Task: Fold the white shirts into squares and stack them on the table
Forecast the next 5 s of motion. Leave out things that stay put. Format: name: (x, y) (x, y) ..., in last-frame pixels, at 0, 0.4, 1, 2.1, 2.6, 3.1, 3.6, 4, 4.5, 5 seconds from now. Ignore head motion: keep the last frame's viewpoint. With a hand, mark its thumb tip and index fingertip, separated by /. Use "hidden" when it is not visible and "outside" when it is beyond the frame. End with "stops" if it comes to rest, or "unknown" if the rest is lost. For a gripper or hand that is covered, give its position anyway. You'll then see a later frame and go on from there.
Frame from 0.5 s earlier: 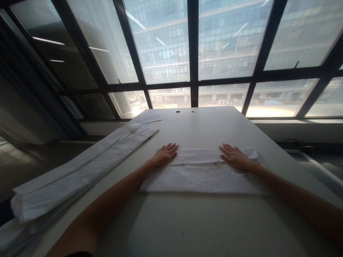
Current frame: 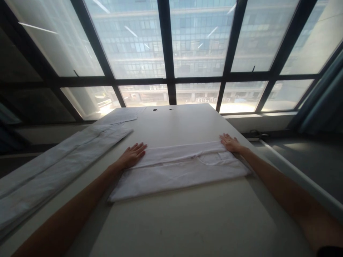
white shirt: (181, 168) (182, 168) (179, 165) (178, 165) (177, 166) (178, 166) (179, 165) (176, 166) (168, 167) (166, 169)
left hand: (144, 152)/(146, 145) (145, 151)/(147, 145) (196, 157)/(196, 156) (199, 165)/(202, 156) (199, 165)/(200, 154) (199, 162)/(200, 155) (198, 161)/(200, 155) (198, 153)/(199, 147) (193, 146)/(193, 141) (194, 149)/(196, 146)
right hand: (222, 140)/(220, 136) (228, 133)/(224, 130) (197, 159)/(199, 162) (195, 154)/(192, 148) (216, 144)/(215, 140) unknown

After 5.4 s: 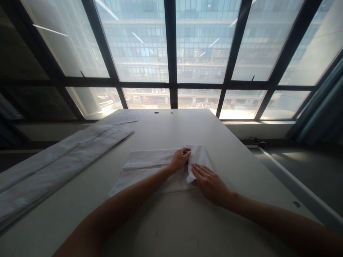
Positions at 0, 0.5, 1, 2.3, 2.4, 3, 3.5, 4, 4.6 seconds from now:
left hand: (191, 153)/(192, 151) (199, 165)/(199, 154) stops
right hand: (196, 181)/(189, 170) (195, 155)/(193, 149) (206, 156)/(202, 149) (196, 148)/(194, 144) (198, 147)/(196, 143) (200, 149)/(199, 144) stops

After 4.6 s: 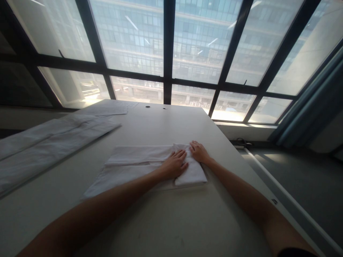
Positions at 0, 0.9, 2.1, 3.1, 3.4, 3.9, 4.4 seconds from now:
left hand: (188, 164)/(188, 153) (188, 164)/(188, 154) (188, 163)/(188, 153) (185, 165)/(190, 157) (185, 162)/(189, 155) (184, 159)/(182, 151) (179, 153)/(176, 147)
right hand: (190, 148)/(189, 144) (190, 148)/(189, 144) (190, 147)/(189, 144) (183, 158)/(179, 150) (185, 169)/(184, 157) (186, 164)/(186, 155) (194, 156)/(193, 148)

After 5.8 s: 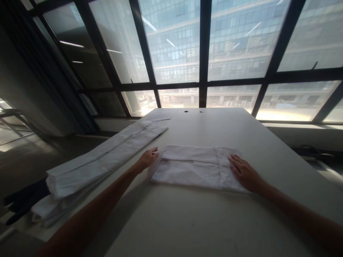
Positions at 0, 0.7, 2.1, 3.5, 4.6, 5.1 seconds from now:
white shirt: (197, 168) (201, 167) (217, 168) (215, 166) (215, 168) (217, 169)
left hand: (161, 153)/(159, 148) (171, 152)/(165, 158) (211, 161)/(214, 159) (187, 183)/(192, 164) (195, 153)/(197, 147) (192, 146)/(193, 142)
right hand: (231, 166)/(227, 158) (231, 166)/(227, 159) (230, 165)/(226, 158) (217, 180)/(209, 166) (198, 164)/(196, 154) (200, 175)/(195, 162)

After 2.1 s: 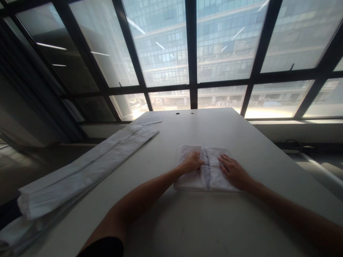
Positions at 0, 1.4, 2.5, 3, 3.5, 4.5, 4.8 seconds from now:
left hand: (202, 162)/(205, 160) (179, 188)/(183, 168) (187, 156)/(189, 149) (183, 149)/(185, 145) (180, 148)/(182, 146) (195, 160)/(197, 153) (195, 160)/(197, 153)
right hand: (221, 166)/(217, 159) (208, 182)/(200, 168) (189, 167)/(187, 157) (191, 178)/(187, 165) (191, 179)/(187, 166) (184, 200)/(174, 191) (182, 198)/(179, 199)

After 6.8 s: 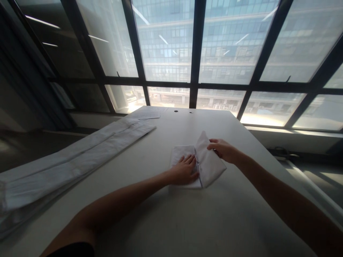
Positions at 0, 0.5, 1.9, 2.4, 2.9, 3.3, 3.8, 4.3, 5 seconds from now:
white shirt: (198, 164) (187, 170) (186, 168) (185, 167) (192, 158) (192, 158) (191, 158) (194, 159) (191, 156)
left hand: (199, 174)/(198, 159) (178, 144)/(187, 152) (193, 162)/(199, 154) (194, 149)/(197, 145) (180, 143)/(182, 139) (194, 157)/(199, 150) (176, 146)/(178, 142) (180, 154)/(184, 148) (174, 149)/(175, 148)
right hand: (206, 149)/(204, 146) (179, 155)/(179, 146) (166, 208)/(163, 183) (174, 194)/(164, 180) (216, 160)/(205, 159) (192, 153)/(194, 146) (205, 159)/(211, 154) (216, 155)/(212, 149) (205, 169)/(205, 172)

